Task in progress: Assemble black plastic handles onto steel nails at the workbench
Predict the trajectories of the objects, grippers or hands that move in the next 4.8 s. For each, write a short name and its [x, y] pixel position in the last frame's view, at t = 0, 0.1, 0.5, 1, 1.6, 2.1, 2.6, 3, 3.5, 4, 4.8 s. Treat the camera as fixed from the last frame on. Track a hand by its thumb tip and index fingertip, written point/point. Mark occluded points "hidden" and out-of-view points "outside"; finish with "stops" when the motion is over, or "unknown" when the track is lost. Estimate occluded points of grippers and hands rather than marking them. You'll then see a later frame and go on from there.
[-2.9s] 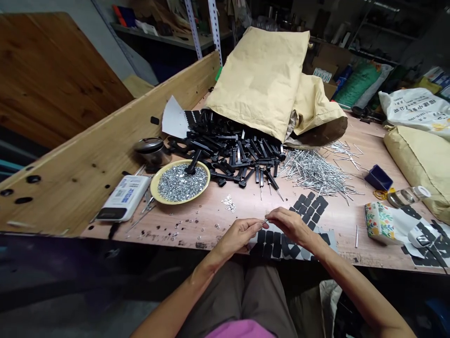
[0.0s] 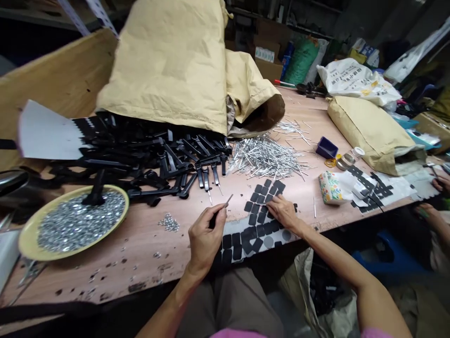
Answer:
black plastic handle with steel nail: [214, 217] [210, 224] [203, 259] [131, 265] [126, 260] [145, 255] [154, 259] [159, 265] [160, 258] [164, 260] [163, 275]
left hand: [221, 210]/[225, 206] [217, 217]/[220, 212] [219, 243]/[227, 238] [150, 253]/[164, 239] [150, 247]/[171, 232] [163, 246]/[187, 228] [175, 251]/[198, 231] [181, 256]/[206, 234] [181, 252]/[204, 233] [187, 252]/[206, 233] [191, 258]/[211, 253]
right hand: [270, 205]/[270, 210] [286, 209]/[285, 211] [327, 245]/[327, 240] [184, 218]/[184, 219] [173, 219]/[171, 221] [175, 227]/[182, 223] [191, 233]/[186, 235] [187, 241]/[194, 237] [194, 233]/[200, 231] [198, 242]/[189, 243] [191, 253]/[196, 250]

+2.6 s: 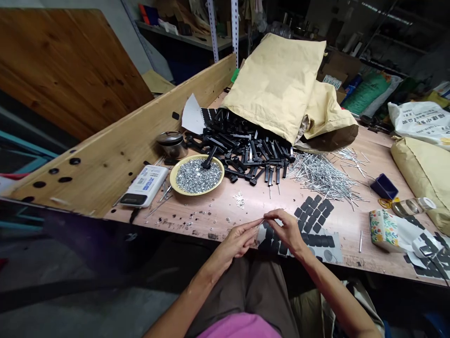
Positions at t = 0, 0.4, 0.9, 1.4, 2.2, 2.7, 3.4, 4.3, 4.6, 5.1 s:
black plastic handle with steel nail: [255, 226] [260, 232] [260, 227] [261, 229] [266, 238] [268, 236] [273, 235] hidden hidden hidden
left hand: [261, 227]/[263, 220] [265, 233]/[268, 225] [265, 230]/[269, 223] [266, 232]/[269, 224] [269, 238]/[274, 241] [264, 240]/[271, 234] [276, 233]/[280, 236] [291, 214]/[288, 210] [280, 186]/[278, 184] [277, 181]/[274, 184]
right hand: [267, 219]/[262, 219] [270, 224]/[269, 223] [272, 220]/[275, 220] [273, 228]/[267, 226] [276, 234]/[270, 234] [272, 230]/[275, 239] [281, 220]/[280, 234] [327, 212]/[324, 215] [319, 217]/[315, 221] [320, 214]/[319, 216]

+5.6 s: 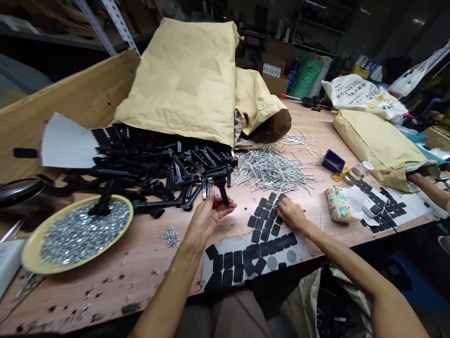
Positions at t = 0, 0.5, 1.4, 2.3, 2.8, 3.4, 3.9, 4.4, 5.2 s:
black plastic handle with steel nail: [223, 192] [216, 283] [118, 314] [157, 275] [176, 275] [186, 280] [195, 277] [201, 266] [298, 223]
left hand: [221, 190]/[226, 198] [231, 254]/[223, 232] [126, 282]/[150, 266] [155, 270]/[181, 249] [175, 280]/[195, 256] [193, 282]/[195, 278] [194, 280]/[206, 274] [199, 257]/[209, 249] [212, 238]/[209, 225]
right hand: [277, 209]/[278, 214] [359, 287]/[359, 284] [179, 233]/[180, 236] [169, 247]/[184, 241] [185, 260]/[183, 257] [186, 277]/[191, 274] [191, 271]/[209, 272] [196, 270]/[201, 270] [276, 211]/[274, 216]

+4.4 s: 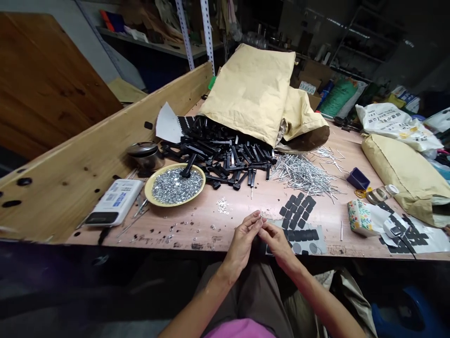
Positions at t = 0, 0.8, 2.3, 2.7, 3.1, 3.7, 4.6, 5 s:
black plastic handle with steel nail: [258, 228] [321, 226] hidden hidden hidden hidden hidden hidden
black plastic handle with steel nail: [253, 179] [253, 179] [253, 179] [255, 177] [231, 213] [206, 232] [229, 222] [233, 223]
left hand: [262, 220]/[263, 219] [262, 213]/[254, 205] [260, 216]/[253, 206] [241, 209]/[239, 201] [255, 224]/[267, 219] [216, 223]/[224, 221] [236, 221]/[238, 215] [240, 223]/[242, 216]
right hand: [259, 228]/[255, 233] [303, 210]/[300, 215] [313, 227]/[309, 229] [257, 191]/[256, 193] [262, 224]/[271, 229] [234, 207]/[232, 211] [239, 210]/[245, 206] [245, 217]/[239, 216]

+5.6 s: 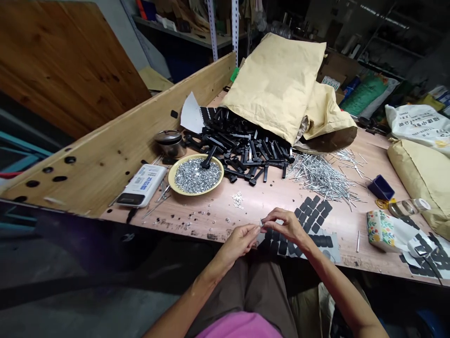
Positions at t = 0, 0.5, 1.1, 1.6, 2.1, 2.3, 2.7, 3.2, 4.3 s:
black plastic handle with steel nail: [256, 230] [261, 234] [264, 234] [268, 235] [273, 236] [274, 234] [280, 237] [288, 240] [304, 244]
left hand: [263, 226]/[267, 232] [266, 233]/[268, 238] [266, 235]/[268, 239] [264, 233]/[269, 235] [266, 233]/[269, 236] [266, 231]/[268, 234] [273, 233]/[274, 237] [276, 236]/[283, 233] [285, 241]/[288, 236]
right hand: [264, 223]/[261, 224] [267, 231]/[263, 232] [269, 232]/[265, 234] [269, 230]/[266, 233] [274, 234]/[270, 233] [273, 231]/[270, 231] [282, 233]/[275, 231] [288, 233]/[282, 233] [295, 234]/[291, 240]

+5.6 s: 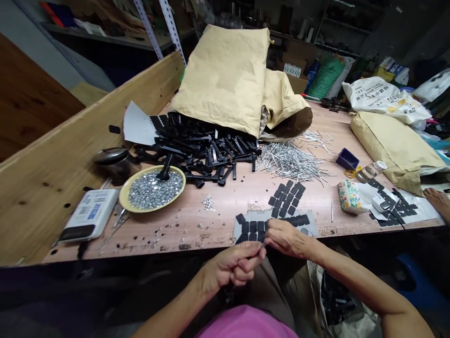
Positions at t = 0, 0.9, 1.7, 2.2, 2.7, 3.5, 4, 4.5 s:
black plastic handle with steel nail: [255, 250] [248, 243] [255, 239] [220, 235] [185, 233] [207, 225] [216, 226] [224, 224]
left hand: [263, 242]/[261, 257] [260, 232]/[262, 243] [266, 231]/[267, 242] [228, 225]/[234, 227] [189, 224]/[203, 224] [212, 219]/[223, 216] [220, 224]/[232, 220] [226, 226]/[235, 219]
right hand: [265, 239]/[269, 246] [268, 226]/[260, 228] [269, 229]/[265, 229] [241, 210]/[240, 212] [217, 208]/[217, 209] [212, 212]/[215, 217] [221, 219]/[222, 221] [229, 218]/[231, 220]

